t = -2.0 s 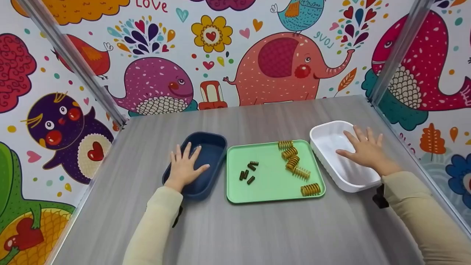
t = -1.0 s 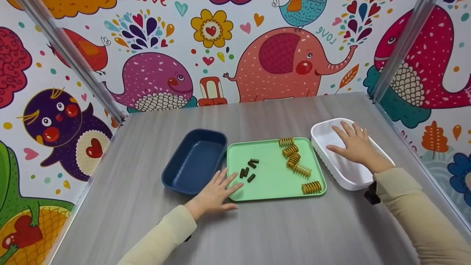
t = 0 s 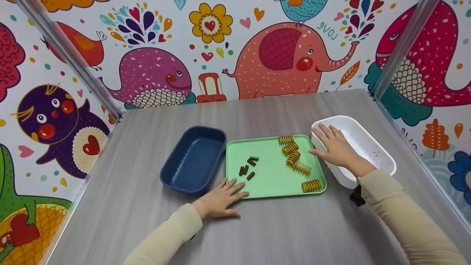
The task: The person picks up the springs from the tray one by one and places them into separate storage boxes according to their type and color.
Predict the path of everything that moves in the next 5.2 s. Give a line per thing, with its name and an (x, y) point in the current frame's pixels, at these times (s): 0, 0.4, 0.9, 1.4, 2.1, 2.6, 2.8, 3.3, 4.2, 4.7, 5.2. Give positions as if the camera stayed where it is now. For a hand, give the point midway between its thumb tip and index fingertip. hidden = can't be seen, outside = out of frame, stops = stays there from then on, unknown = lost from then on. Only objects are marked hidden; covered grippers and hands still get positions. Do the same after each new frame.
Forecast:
gold coil spring: (293, 158) (293, 158) hidden hidden (294, 155) (293, 156) (293, 156) (293, 156) (294, 156) (319, 143) (340, 145)
right hand: (311, 143) (297, 145) (276, 152) (279, 152) (290, 153) (293, 159) (292, 160) (291, 162) (292, 160) (315, 148) (338, 151)

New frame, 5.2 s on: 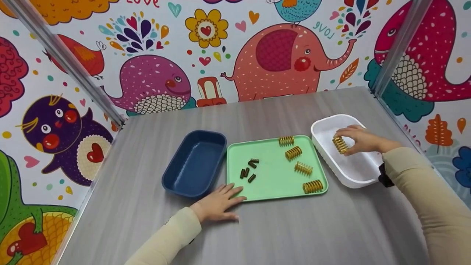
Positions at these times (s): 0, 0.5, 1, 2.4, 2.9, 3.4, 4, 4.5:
gold coil spring: (340, 144) (340, 154) (343, 155) hidden (344, 155) stops
right hand: (339, 151) (339, 160) (342, 161) (315, 161) (306, 180) (307, 191) (306, 189) (304, 186)

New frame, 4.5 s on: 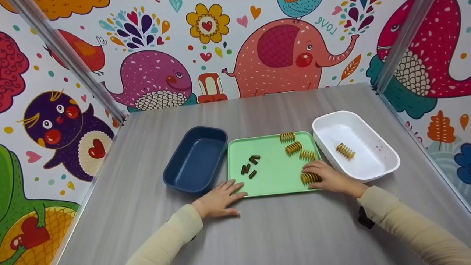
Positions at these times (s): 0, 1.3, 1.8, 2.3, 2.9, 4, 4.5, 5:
gold coil spring: (311, 177) (311, 174) (310, 170) (314, 148) (327, 125) (344, 136) (345, 139) (345, 141)
right hand: (304, 183) (304, 181) (304, 176) (308, 156) (320, 131) (344, 143) (346, 145) (345, 148)

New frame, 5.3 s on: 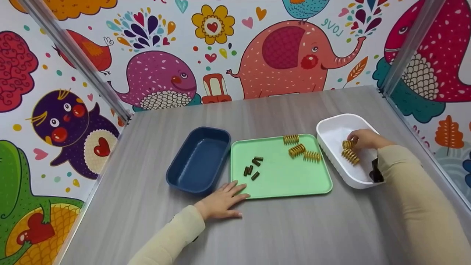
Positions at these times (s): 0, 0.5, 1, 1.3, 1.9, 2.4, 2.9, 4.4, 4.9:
gold coil spring: (297, 151) (297, 151) (297, 151) (297, 151) (297, 151) (296, 150) (296, 150) (285, 166) (286, 166)
right hand: (351, 149) (347, 142) (325, 128) (309, 128) (295, 144) (296, 149) (296, 153) (282, 171) (283, 172)

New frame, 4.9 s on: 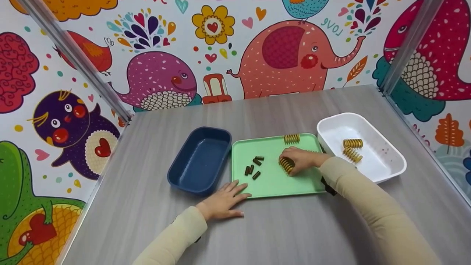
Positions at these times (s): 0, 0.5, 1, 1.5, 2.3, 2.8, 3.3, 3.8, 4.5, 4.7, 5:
gold coil spring: (287, 165) (287, 155) (300, 142) (323, 134) (336, 142) (336, 147) stops
right hand: (284, 172) (286, 162) (297, 148) (319, 141) (334, 149) (335, 154) (337, 155) (337, 153) (341, 147) (336, 143) (325, 141)

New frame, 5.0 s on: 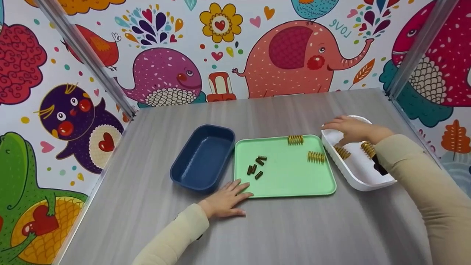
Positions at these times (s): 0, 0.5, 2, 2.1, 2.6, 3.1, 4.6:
gold coil spring: (316, 157) (316, 157) (297, 163) (297, 164) (298, 164) (299, 163) (299, 150)
right hand: (329, 143) (316, 156) (294, 169) (293, 171) (295, 173) (296, 170) (296, 157)

